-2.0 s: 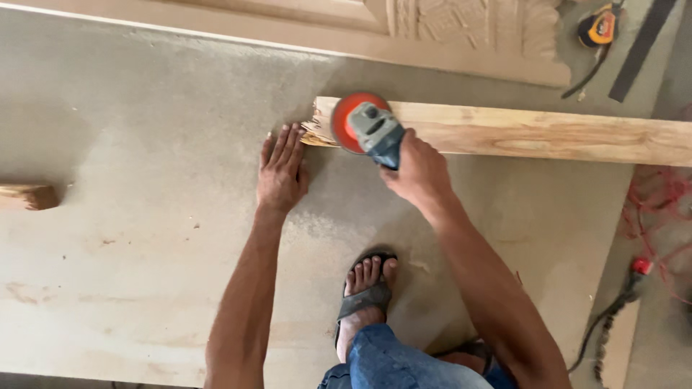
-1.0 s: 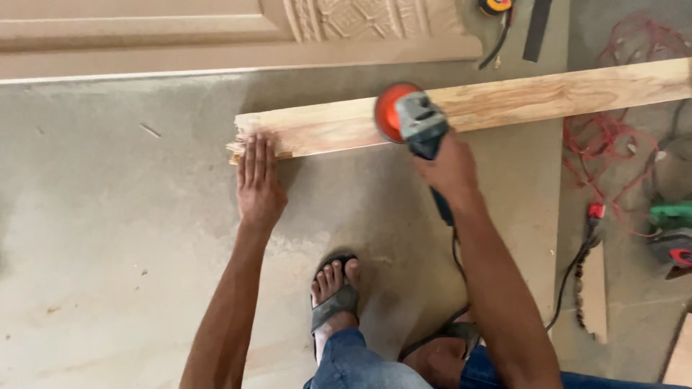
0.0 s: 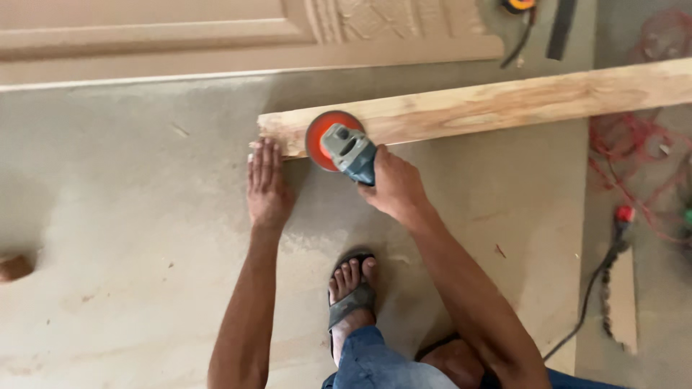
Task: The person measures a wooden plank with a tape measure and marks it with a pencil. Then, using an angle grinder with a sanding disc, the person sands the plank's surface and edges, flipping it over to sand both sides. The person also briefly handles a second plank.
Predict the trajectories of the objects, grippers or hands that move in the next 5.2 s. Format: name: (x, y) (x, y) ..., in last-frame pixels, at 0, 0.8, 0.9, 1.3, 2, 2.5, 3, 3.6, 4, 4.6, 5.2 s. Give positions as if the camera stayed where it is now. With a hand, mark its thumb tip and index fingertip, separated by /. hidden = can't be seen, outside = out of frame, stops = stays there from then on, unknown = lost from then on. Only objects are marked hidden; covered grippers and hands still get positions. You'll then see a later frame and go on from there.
angle grinder with orange sanding disc: (355, 155) (511, 139) (501, 131) (443, 140) (466, 128) (527, 130) (377, 143) (506, 158) (536, 157) (391, 139) (426, 137)
long pale wooden plank with splintered end: (492, 106) (496, 105) (510, 100) (465, 119) (417, 128) (420, 125) (448, 121) (433, 123) (433, 128) (326, 138) (313, 137)
left hand: (279, 178)/(275, 146) (351, 118)/(349, 95) (353, 116)/(351, 95) (303, 128)/(304, 110) (320, 116)/(317, 110) (323, 120)/(321, 108) (275, 158)/(260, 129) (379, 164)/(380, 133) (398, 159)/(379, 104) (295, 169)/(270, 113) (317, 173)/(294, 131)
right hand: (366, 186)/(382, 160) (493, 164)/(522, 146) (483, 160)/(512, 140) (436, 168)/(459, 149) (456, 155)/(482, 139) (506, 155)/(531, 136) (385, 173)/(404, 148) (496, 186)/(522, 165) (517, 181)/(546, 164) (392, 169)/(416, 151) (423, 165)/(442, 145)

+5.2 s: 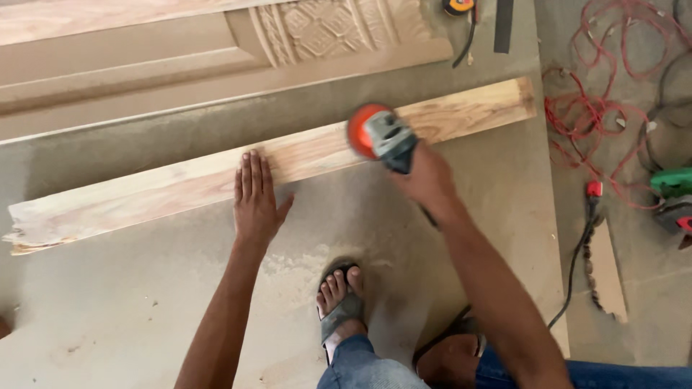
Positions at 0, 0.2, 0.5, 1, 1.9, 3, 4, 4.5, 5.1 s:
angle grinder with orange sanding disc: (393, 143) (461, 132) (443, 133) (330, 174) (456, 166) (457, 150) (465, 145) (505, 170) (415, 158)
long pale wooden plank with splintered end: (281, 160) (284, 160) (278, 163) (284, 164) (287, 161) (278, 166) (219, 175) (249, 164) (222, 178)
left hand: (292, 194)/(261, 157) (296, 191)/(267, 157) (284, 188)/(266, 158) (266, 205)/(246, 177) (323, 179)/(325, 155) (352, 177)/(330, 127) (367, 189)/(361, 146) (357, 178)/(359, 139) (308, 188)/(299, 157)
right hand: (394, 171)/(410, 148) (451, 162)/(473, 143) (435, 162)/(454, 141) (347, 204)/(359, 178) (452, 190)/(471, 172) (453, 179)/(474, 161) (456, 174)/(483, 160) (492, 196)/(519, 183) (416, 191)/(435, 169)

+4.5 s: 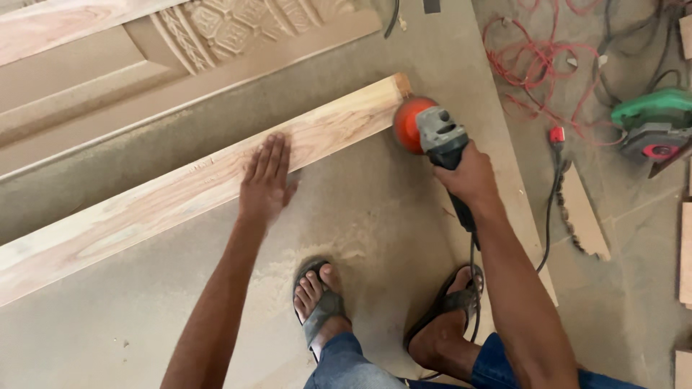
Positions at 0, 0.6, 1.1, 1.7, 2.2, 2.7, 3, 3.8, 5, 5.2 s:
angle grinder with orange sanding disc: (442, 138) (347, 148) (289, 173) (462, 126) (437, 120) (449, 141) (358, 135) (426, 115) (453, 105) (466, 110)
long pale wooden plank with splintered end: (173, 194) (148, 216) (137, 224) (168, 206) (171, 202) (161, 209) (145, 220) (171, 199) (182, 240) (200, 216)
left hand: (297, 180)/(285, 141) (248, 202)/(226, 174) (225, 215)/(194, 190) (309, 182)/(297, 149) (307, 179)/(296, 149) (303, 178)/(292, 148) (272, 197)/(248, 165) (199, 220)/(157, 174) (159, 262)/(137, 245) (192, 232)/(174, 229)
right hand: (434, 167)/(459, 148) (355, 181)/(370, 154) (308, 201)/(319, 168) (447, 151)/(468, 132) (428, 147)/(447, 128) (435, 169)/(459, 148) (363, 167)/(381, 137) (420, 146)/(435, 120) (429, 121)/(440, 107) (443, 124)/(453, 114)

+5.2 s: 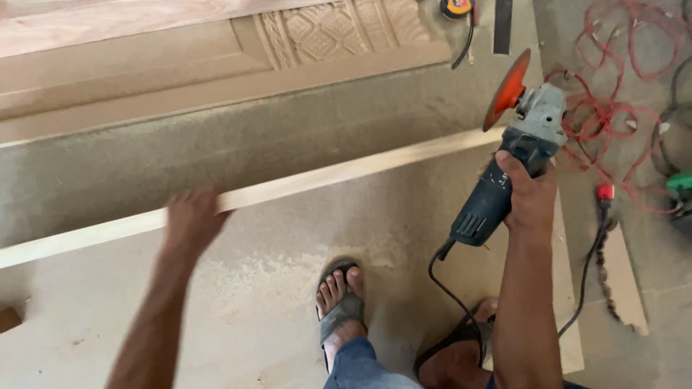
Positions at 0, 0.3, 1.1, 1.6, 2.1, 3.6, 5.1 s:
angle grinder with orange sanding disc: (526, 146) (536, 144) (382, 164) (278, 184) (371, 170) (306, 182) (398, 167)
long pale wooden plank with splintered end: (243, 198) (402, 137) (442, 115) (444, 121) (460, 121) (384, 143) (334, 161)
left hand: (233, 211)/(217, 204) (368, 158)/(362, 139) (252, 194)/(230, 174) (249, 196)/(237, 181) (250, 194)/(239, 183) (234, 203)/(210, 187) (316, 180)/(300, 163)
right hand: (501, 154)/(511, 147) (510, 155)/(527, 137) (385, 198)/(407, 172) (302, 211)/(316, 182) (380, 203)/(400, 174) (319, 214)/(334, 185) (401, 203)/(424, 177)

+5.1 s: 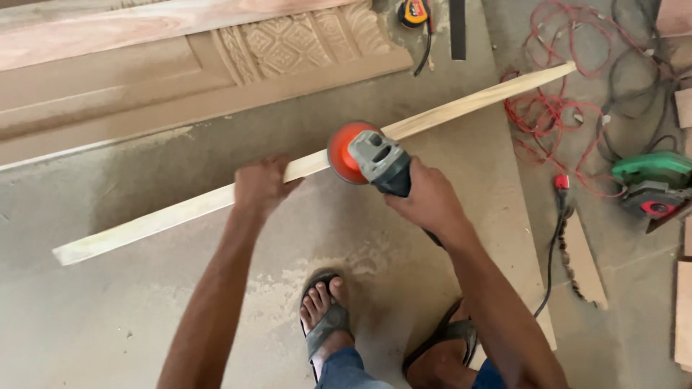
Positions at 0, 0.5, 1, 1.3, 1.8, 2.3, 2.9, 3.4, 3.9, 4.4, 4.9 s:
angle grinder with orange sanding disc: (383, 163) (302, 186) (372, 169) (464, 148) (381, 166) (355, 182) (497, 153) (440, 169) (536, 152) (434, 170) (542, 147)
long pale wooden plank with splintered end: (319, 162) (250, 184) (253, 186) (261, 186) (242, 198) (217, 208) (230, 202) (244, 191) (243, 190) (240, 192) (238, 196)
left hand: (303, 182)/(285, 167) (218, 210)/(199, 195) (239, 210)/(220, 189) (315, 182)/(299, 162) (301, 188)/(280, 175) (270, 199)/(249, 187) (343, 176)/(327, 161) (344, 172)/(326, 159) (342, 170)/(325, 158) stops
right hand: (388, 197)/(408, 171) (318, 218)/(332, 189) (379, 201)/(393, 172) (453, 181)/(477, 154) (388, 200)/(408, 176) (370, 212)/(387, 185) (479, 178)/(509, 157) (444, 200)/(466, 178) (513, 169)/(541, 159) (445, 202)/(468, 181) (520, 167)/(538, 155)

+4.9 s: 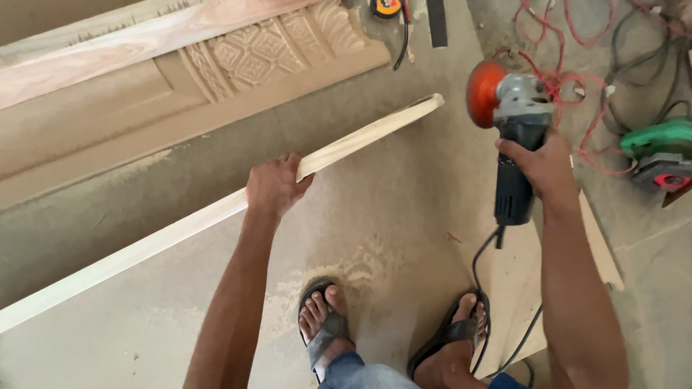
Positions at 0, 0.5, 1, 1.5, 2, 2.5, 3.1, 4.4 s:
angle grinder with orange sanding disc: (522, 122) (511, 152) (498, 158) (511, 168) (481, 147) stops
long pale wooden plank with splintered end: (211, 215) (230, 236) (238, 236) (242, 239) (233, 245) (217, 237) (198, 221) (167, 229)
left hand: (312, 177)/(295, 166) (330, 226)/(320, 188) (322, 220)/(315, 187) (348, 214)/(344, 174) (334, 215)/(332, 180) (274, 234)/(231, 193) (237, 202)/(212, 183) (189, 247)/(138, 254)
right hand: (499, 147)/(518, 131) (505, 159)/(500, 154) (516, 158)/(473, 157) (495, 197)/(493, 190) (417, 170)/(439, 148) (280, 188)/(278, 164) (288, 209)/(278, 155) (318, 147)/(308, 124)

